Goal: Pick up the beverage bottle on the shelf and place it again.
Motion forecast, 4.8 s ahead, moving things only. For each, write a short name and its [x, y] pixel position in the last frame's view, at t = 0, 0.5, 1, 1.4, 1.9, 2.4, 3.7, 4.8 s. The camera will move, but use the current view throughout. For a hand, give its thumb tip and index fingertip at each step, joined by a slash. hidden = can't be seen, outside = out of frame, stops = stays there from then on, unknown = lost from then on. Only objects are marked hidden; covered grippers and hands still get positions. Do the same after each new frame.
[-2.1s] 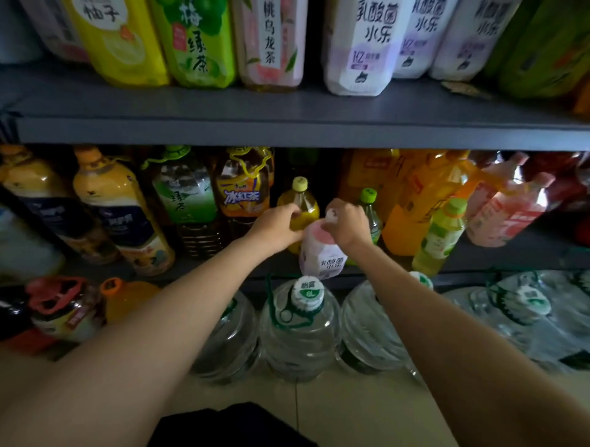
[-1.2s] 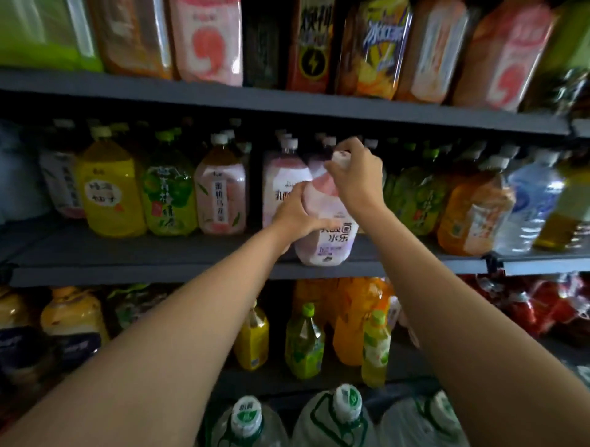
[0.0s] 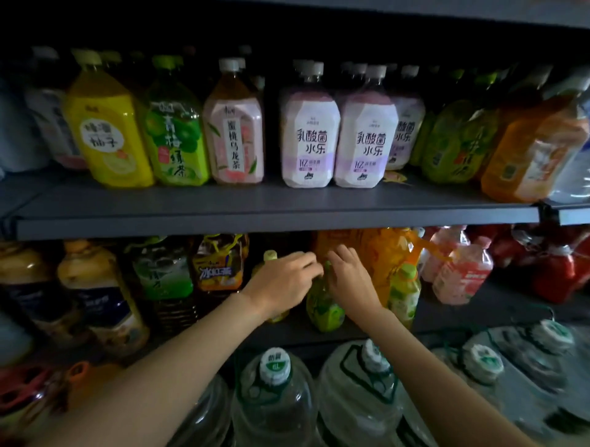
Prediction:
green plum tea bottle: [324, 302] [313, 303] [290, 299] [223, 184] [168, 139] stops
yellow honey pomelo bottle: [271, 286] [271, 286] [271, 286] [271, 286] [271, 286] [271, 286] [143, 287] [85, 140]
left hand: [307, 275]/[318, 276] [262, 293]/[275, 277] [277, 320]/[279, 269] [226, 227]/[225, 182] [171, 169]/[159, 155] [224, 262]/[233, 243] [163, 310]/[155, 231] [100, 191]/[76, 153]
right hand: [333, 265]/[322, 259] [313, 284]/[308, 270] [287, 271]/[280, 255] [186, 105]/[185, 67] [172, 165]/[209, 130] [249, 252]/[253, 253] [142, 238]/[127, 229] [118, 184]/[77, 135]

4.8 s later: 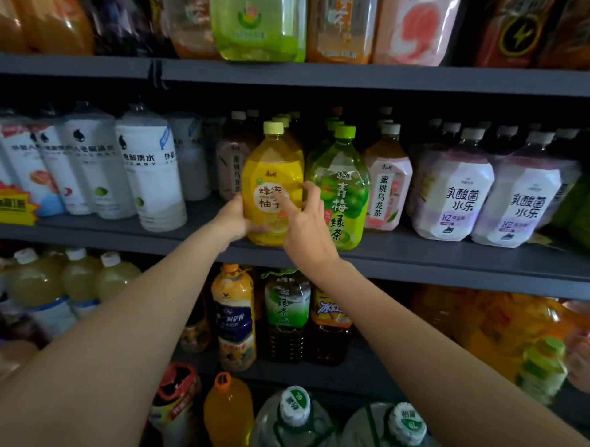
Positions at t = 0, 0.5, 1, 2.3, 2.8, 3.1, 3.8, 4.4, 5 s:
left hand: [274, 228]/[253, 194] [244, 201]/[241, 175] [256, 283]/[259, 259] outside outside outside unknown
right hand: [299, 226]/[278, 186] [324, 200]/[304, 186] [287, 237]/[270, 231] outside outside outside unknown

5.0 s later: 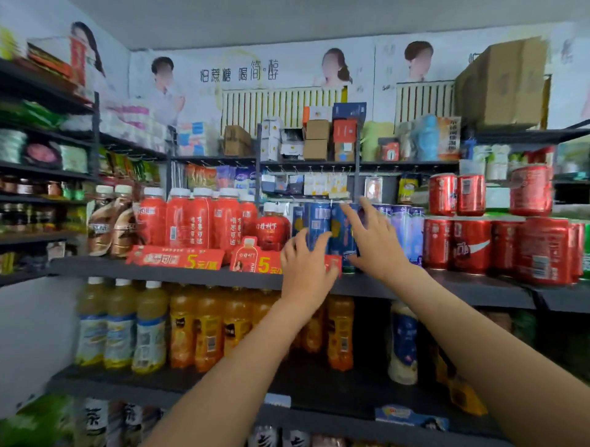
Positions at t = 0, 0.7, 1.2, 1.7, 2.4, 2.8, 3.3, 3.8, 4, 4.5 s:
left hand: [332, 258]/[326, 225] [320, 259]/[326, 233] [362, 246]/[361, 222] outside outside outside outside outside outside outside
right hand: [348, 251]/[342, 199] [338, 250]/[333, 198] [398, 264]/[390, 236] outside outside outside outside outside outside outside

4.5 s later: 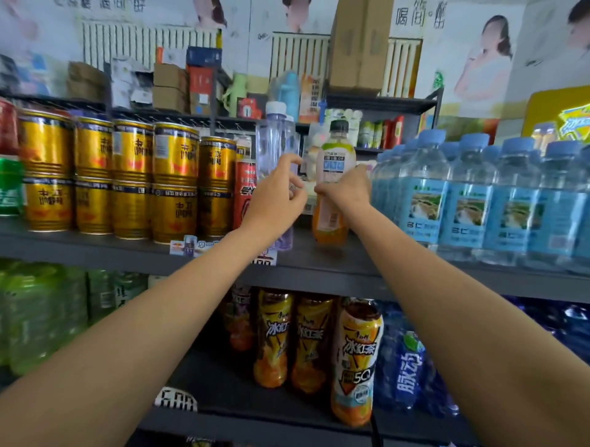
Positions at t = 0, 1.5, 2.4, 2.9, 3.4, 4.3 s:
orange sparkling drink bottle with black cap: [334, 184] outside outside outside outside outside
left hand: [302, 186]/[303, 159] outside outside outside outside outside
right hand: [313, 184]/[347, 173] outside outside outside outside outside

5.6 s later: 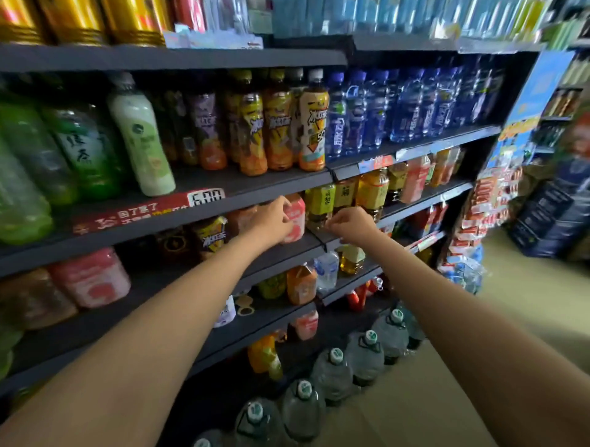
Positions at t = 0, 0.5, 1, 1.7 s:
left hand: [290, 221]/[290, 208] [349, 206]/[336, 198] [368, 199]/[350, 188] [387, 192]/[362, 184]
right hand: [330, 223]/[328, 228] [381, 203]/[378, 206] [399, 194]/[396, 196] [385, 194]/[387, 185]

